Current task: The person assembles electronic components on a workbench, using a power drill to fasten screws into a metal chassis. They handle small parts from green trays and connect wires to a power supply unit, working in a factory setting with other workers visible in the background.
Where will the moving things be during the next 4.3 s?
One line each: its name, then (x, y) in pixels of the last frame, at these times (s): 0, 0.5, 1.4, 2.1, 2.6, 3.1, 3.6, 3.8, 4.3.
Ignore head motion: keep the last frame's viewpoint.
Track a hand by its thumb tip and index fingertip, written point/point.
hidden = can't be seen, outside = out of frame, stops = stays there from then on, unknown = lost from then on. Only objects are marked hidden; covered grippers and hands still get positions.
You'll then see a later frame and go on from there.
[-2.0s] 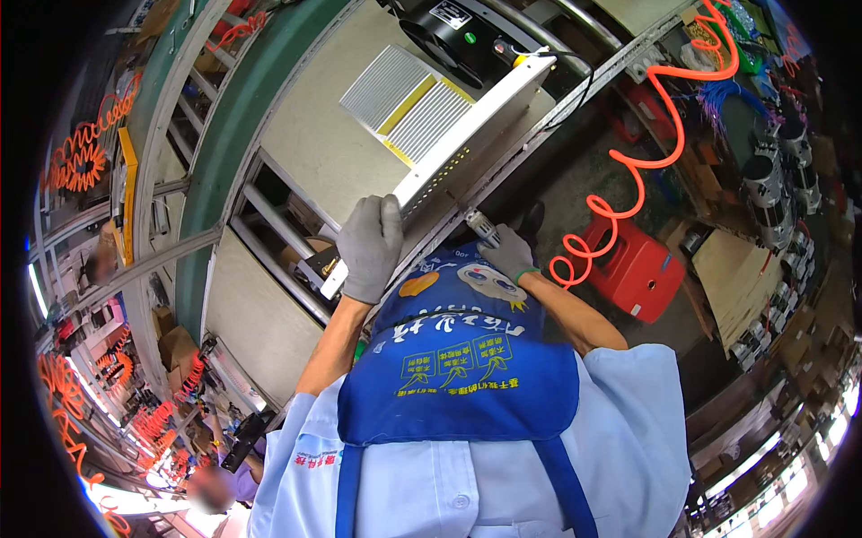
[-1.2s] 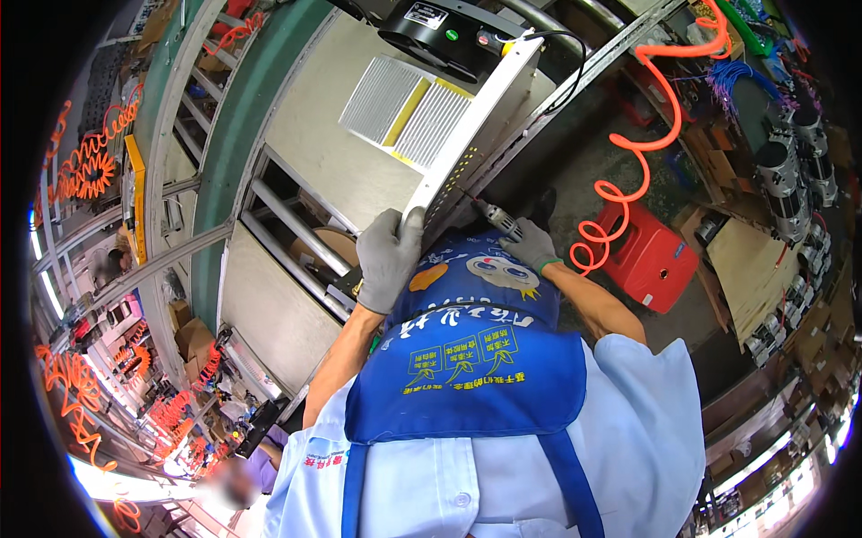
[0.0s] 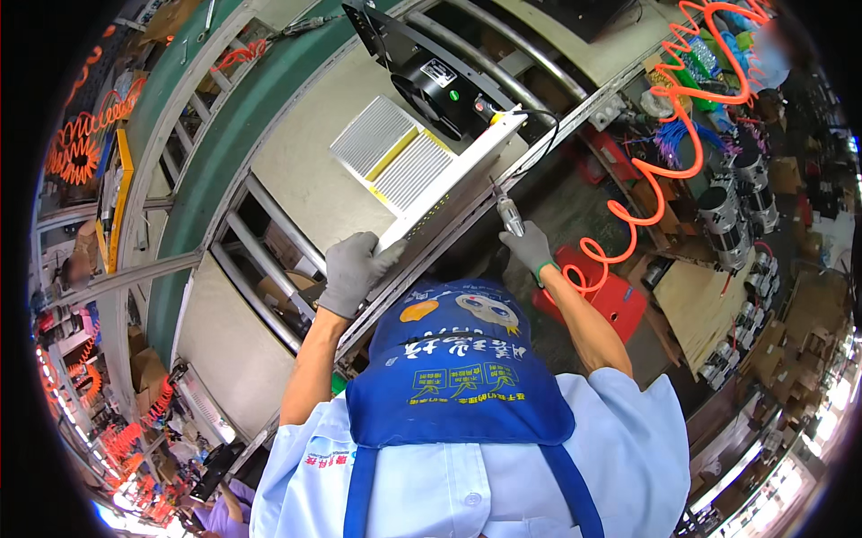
silver pneumatic screwdriver: (510, 217) (553, 220) (490, 220) (487, 240) (484, 255) (459, 302) (443, 288) (433, 310) (424, 388)
metal chassis with heatsink and fan: (431, 175) (425, 183) (392, 195) stops
left hand: (403, 248)/(372, 257) (413, 243)/(386, 247) (447, 359)/(428, 342) outside (379, 475)/(377, 470) (374, 442)/(368, 448) (371, 444)/(371, 445) (369, 450)/(369, 448) (378, 410)/(387, 403)
right hand: (504, 234)/(518, 235) (541, 236)/(548, 244) (491, 239)/(499, 232) (488, 231)/(497, 226) (487, 272)/(494, 269) (480, 317)/(483, 303) (466, 302)/(466, 287) (457, 318)/(453, 303) (450, 394)/(440, 378)

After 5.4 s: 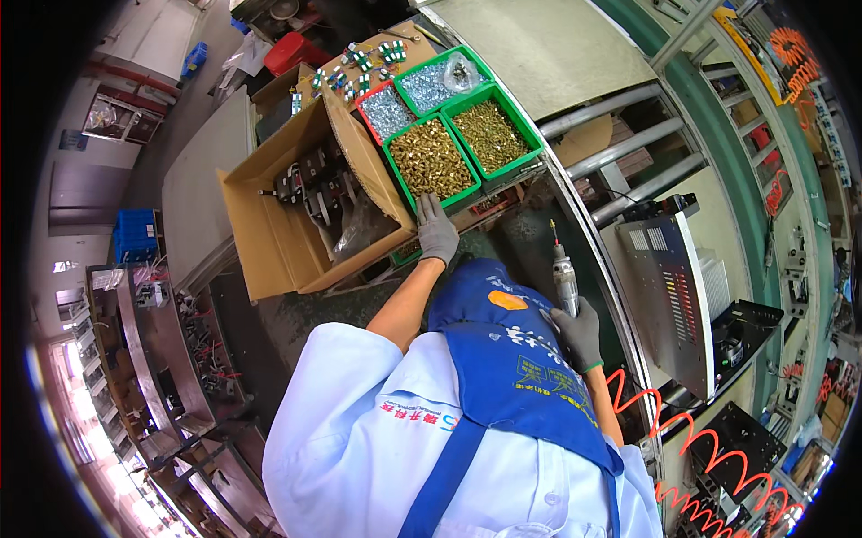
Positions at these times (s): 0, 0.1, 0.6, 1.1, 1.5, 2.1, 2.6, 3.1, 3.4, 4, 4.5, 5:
silver pneumatic screwdriver: (566, 285) (567, 285) (572, 292) (567, 291) (563, 288) (576, 296) (571, 258) (559, 218) (567, 206) (586, 192) stops
small brass screw: (552, 223) (555, 223) (559, 233) (554, 232) (546, 232) (556, 243) (554, 204) (529, 171) (533, 163) hidden hidden hidden
left hand: (447, 222)/(430, 195) (448, 228)/(432, 199) (456, 204)/(431, 180) (469, 200)/(455, 171) (481, 191)/(460, 162) (464, 156)/(452, 135) (470, 185)/(469, 170) (468, 186)/(470, 176) (465, 177)/(462, 157) (463, 164)/(448, 143) (449, 149)/(435, 129) (416, 145)/(385, 152)
right hand: (556, 311)/(564, 306) (557, 311)/(565, 306) (564, 319)/(572, 313) (560, 318)/(568, 311) (551, 313)/(565, 312) (571, 324)/(579, 322) (565, 285)/(573, 285) (556, 244)/(568, 243) (571, 231)/(579, 221) (590, 214)/(596, 209) stops

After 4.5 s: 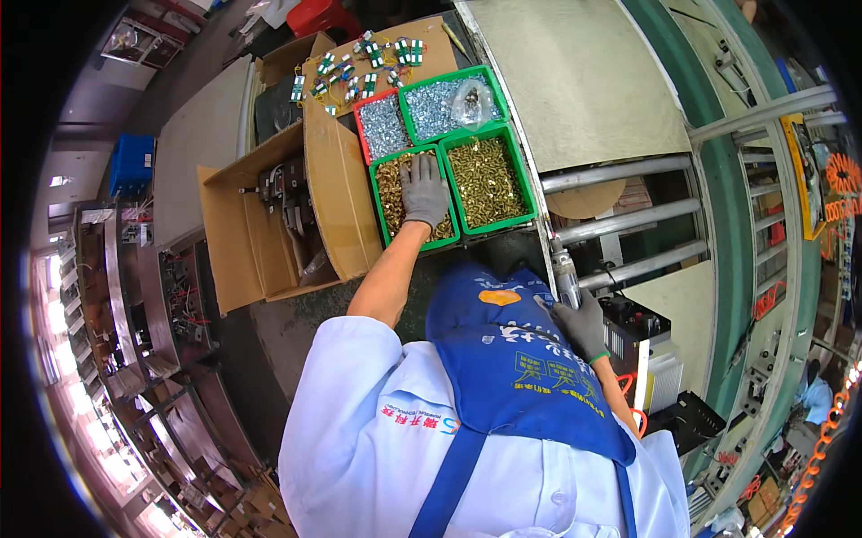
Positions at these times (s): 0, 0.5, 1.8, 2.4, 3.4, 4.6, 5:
left hand: (442, 180)/(432, 156) (408, 169)/(375, 168) (425, 164)/(410, 148) (451, 177)/(442, 153) (425, 177)/(397, 161) (415, 165)/(396, 154) (425, 163)/(405, 146)

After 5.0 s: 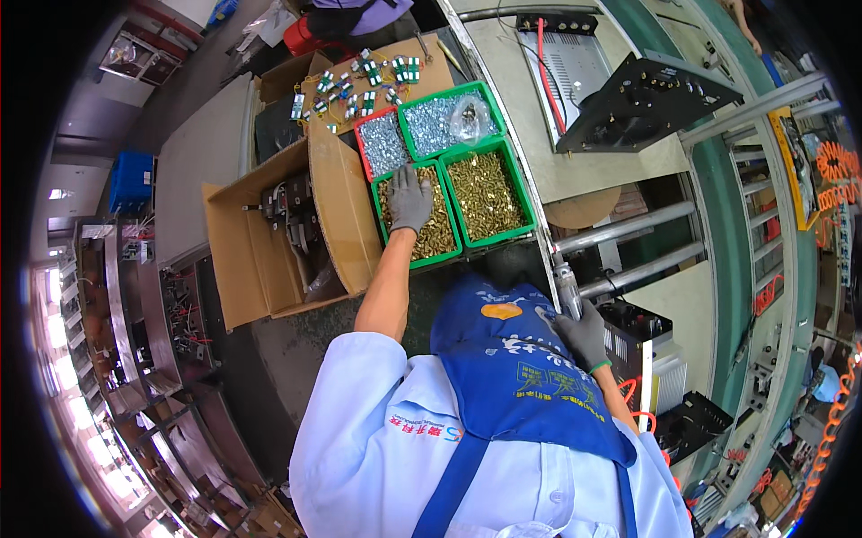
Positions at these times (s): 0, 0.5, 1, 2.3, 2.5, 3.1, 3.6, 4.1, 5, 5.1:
left hand: (425, 179)/(404, 162) (430, 182)/(410, 165) (439, 191)/(429, 167) (438, 251)/(442, 226) (436, 253)/(441, 230) (441, 264)/(446, 238) (448, 267)/(452, 241) (447, 244)/(449, 220) (439, 234)/(435, 207) (432, 220)/(421, 195)

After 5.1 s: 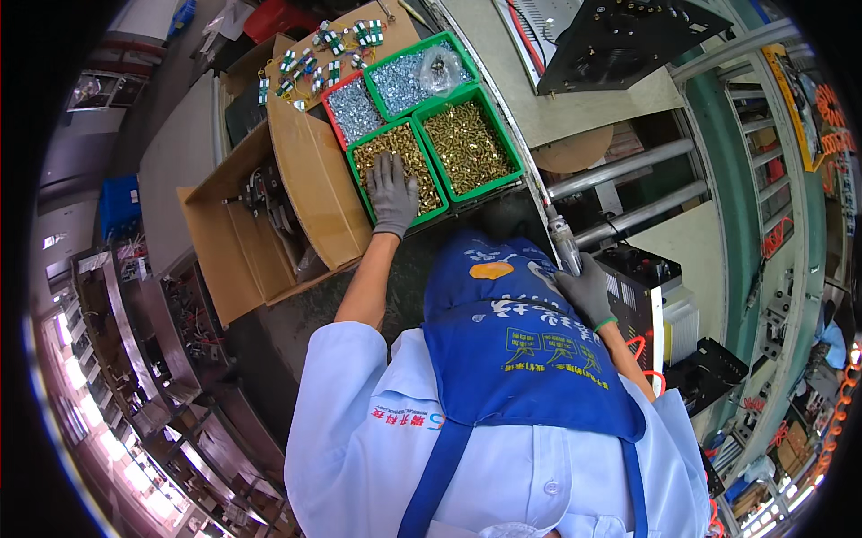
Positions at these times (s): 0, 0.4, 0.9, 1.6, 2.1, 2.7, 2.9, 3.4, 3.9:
left hand: (414, 179)/(399, 155) (417, 180)/(400, 157) (434, 169)/(423, 144) (433, 190)/(428, 164) (425, 212)/(431, 186) (438, 212)/(436, 182) (437, 217)/(436, 187) (440, 219)/(433, 189) (424, 237)/(399, 215)

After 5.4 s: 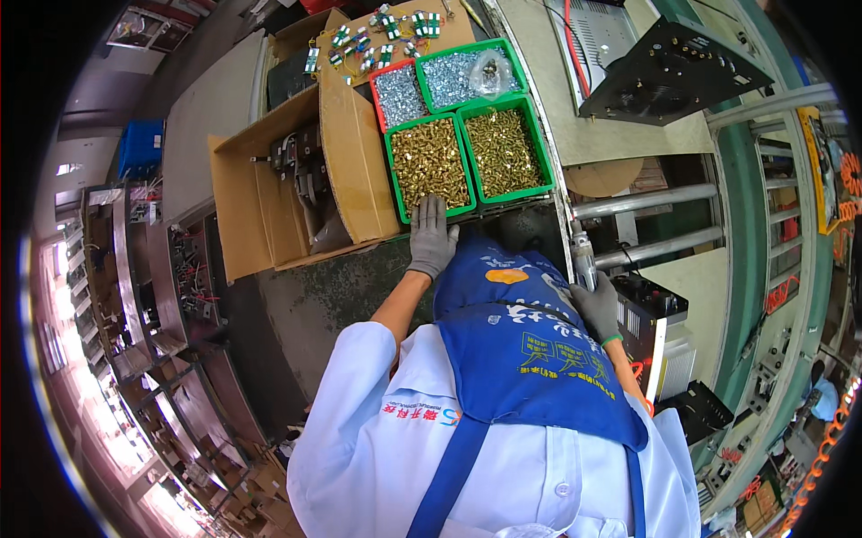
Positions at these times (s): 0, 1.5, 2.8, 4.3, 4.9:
left hand: (455, 227)/(438, 197) (450, 163)/(420, 143) (388, 119)/(382, 137) (392, 126)/(389, 143) (387, 134)/(383, 132)

